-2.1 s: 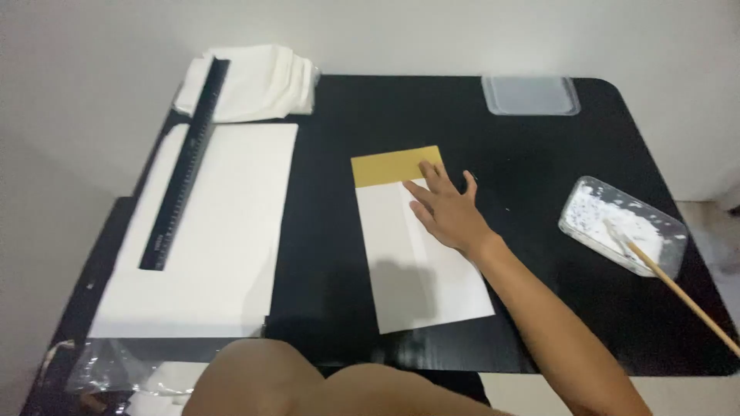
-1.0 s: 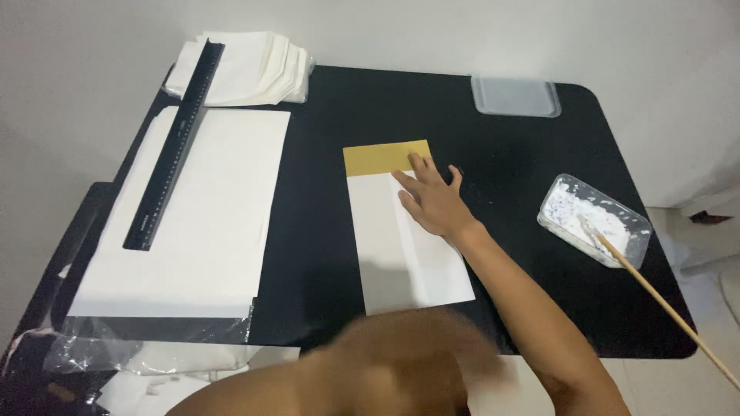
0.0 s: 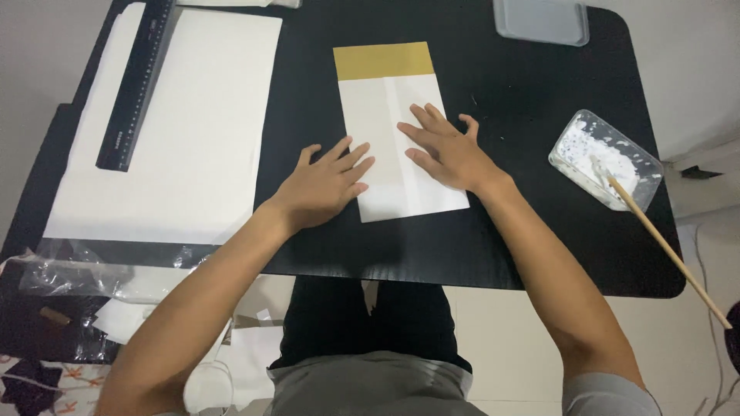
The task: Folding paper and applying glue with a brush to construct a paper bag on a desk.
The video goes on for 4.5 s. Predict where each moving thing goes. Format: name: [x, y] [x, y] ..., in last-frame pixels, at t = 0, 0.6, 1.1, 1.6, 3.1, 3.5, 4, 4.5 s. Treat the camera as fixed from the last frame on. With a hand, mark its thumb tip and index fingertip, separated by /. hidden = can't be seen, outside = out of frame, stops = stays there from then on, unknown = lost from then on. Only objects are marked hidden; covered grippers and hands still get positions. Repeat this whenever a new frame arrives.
left hand: [366, 184]/[372, 163] [383, 201]/[388, 205] [399, 150]/[410, 130] [395, 153]/[404, 138] [427, 191]/[422, 206] [376, 142]/[374, 147] [372, 161]/[373, 161] [382, 167]/[379, 169]
right hand: [405, 149]/[400, 128] [414, 141]/[405, 112] [437, 226]/[468, 180] [437, 249]/[445, 209] [404, 262]/[415, 221] [390, 256]/[403, 216] [372, 249]/[396, 224] [365, 241]/[391, 215]

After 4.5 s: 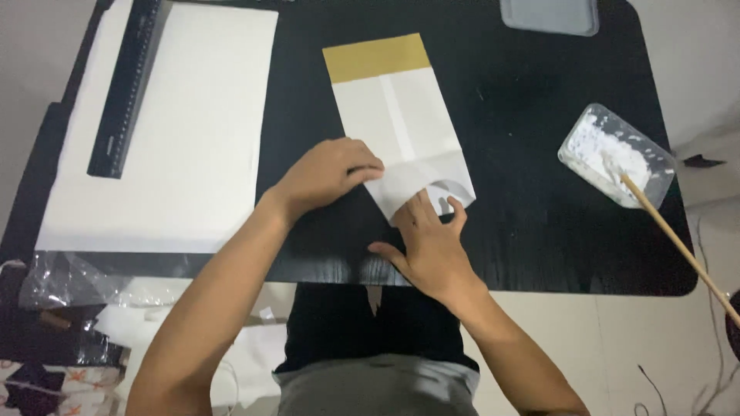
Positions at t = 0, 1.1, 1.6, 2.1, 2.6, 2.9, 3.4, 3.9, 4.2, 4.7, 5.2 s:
white paper bag with yellow cardboard insert: [398, 125] [389, 122] [385, 121] [385, 122] [383, 115] [382, 110] [385, 111] [383, 113] [383, 113] [381, 112] [377, 109]
left hand: [387, 170]/[384, 171] [375, 155]/[380, 152] [384, 172]/[390, 162] [386, 173]/[390, 167] [379, 159]/[381, 153] [374, 154]/[376, 149] [375, 157]/[381, 156] [376, 157]/[382, 159] [379, 162]/[384, 164] [374, 160]/[381, 162] [374, 147]/[375, 146]
right hand: [370, 247]/[396, 218] [386, 225]/[401, 173] [467, 168]/[474, 150] [446, 171]/[441, 153] [484, 109]/[467, 97] [465, 120]/[451, 114] [446, 213]/[416, 204] [413, 209]/[407, 212] [419, 210]/[415, 217] [409, 208]/[404, 207] [420, 195]/[386, 160]

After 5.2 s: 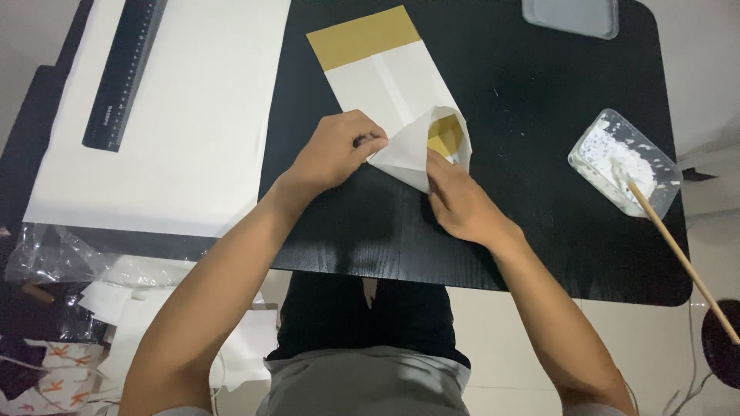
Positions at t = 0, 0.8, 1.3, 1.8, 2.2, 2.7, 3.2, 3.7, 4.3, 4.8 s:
left hand: [386, 137]/[386, 136] [375, 129]/[374, 129] [366, 128]/[365, 134] [365, 130]/[368, 133] [368, 128]/[369, 134] [369, 133]/[365, 135] stops
right hand: [431, 190]/[399, 151] [481, 124]/[459, 112] [475, 165]/[456, 150] [461, 130]/[457, 102] [475, 152]/[464, 130] [461, 198]/[439, 182] [454, 201]/[431, 198] [378, 193]/[362, 163] [402, 218]/[396, 187] [422, 236]/[422, 206]

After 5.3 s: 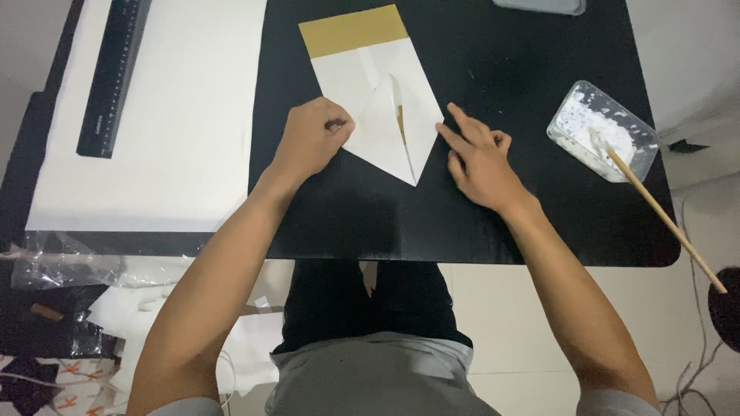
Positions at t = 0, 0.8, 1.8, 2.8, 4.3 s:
white paper bag with yellow cardboard insert: [373, 90] [379, 95] [386, 94] stops
left hand: [350, 122]/[351, 124] [353, 126]/[354, 126] [347, 107]/[353, 102] [434, 122]/[427, 99] [353, 129]/[352, 130]
right hand: [453, 156]/[438, 129] [462, 161]/[439, 151] [443, 124]/[438, 116] [440, 125]/[441, 125] [440, 125]/[442, 121]

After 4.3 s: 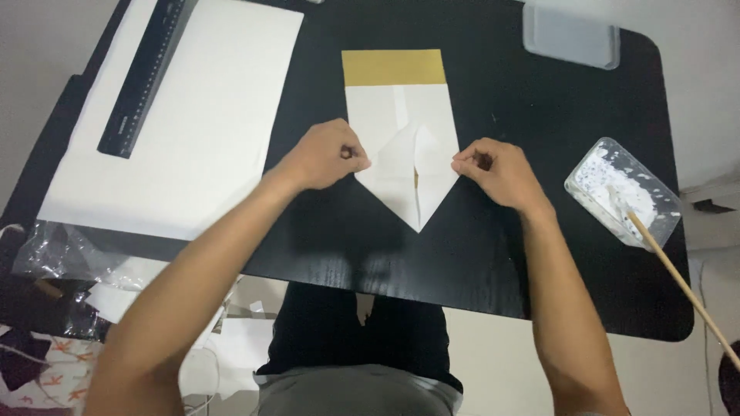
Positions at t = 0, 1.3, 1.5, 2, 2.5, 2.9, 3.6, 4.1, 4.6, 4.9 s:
left hand: [367, 160]/[366, 159] [369, 162]/[368, 167] [368, 162]/[368, 169] [368, 162]/[365, 169] [368, 160]/[368, 159] [383, 151]/[383, 143] [416, 119]/[420, 117] [421, 119]/[418, 120] [373, 157]/[377, 148] [378, 164]/[379, 161]
right hand: [455, 165]/[457, 161] [386, 146]/[391, 143] [396, 136]/[399, 135] [407, 128]/[410, 128] [436, 139]/[431, 130] [443, 154]/[442, 142] [427, 124]/[422, 120] [423, 120]/[421, 120] [452, 174]/[449, 167] [452, 174]/[449, 169]

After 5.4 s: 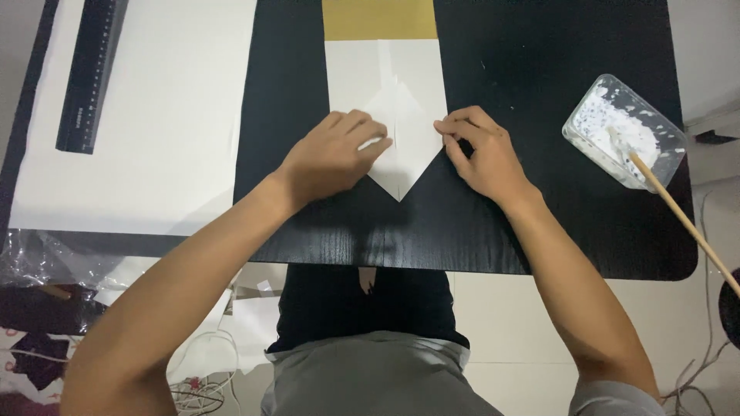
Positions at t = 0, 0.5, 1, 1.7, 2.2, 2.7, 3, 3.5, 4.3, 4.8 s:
left hand: [375, 150]/[379, 146] [369, 168]/[387, 165] [360, 151]/[358, 137] [366, 154]/[358, 132] [352, 138]/[357, 131] [352, 135]/[358, 131] [348, 137]/[361, 130] [349, 135]/[360, 130] stops
right hand: [446, 134]/[437, 128] [445, 136]/[437, 127] [438, 143]/[435, 133] [421, 214]/[403, 201] [389, 198]/[383, 191] [374, 205]/[368, 176] [399, 228]/[393, 205] [410, 219]/[399, 193] [355, 108]/[355, 94] [362, 102]/[365, 108]

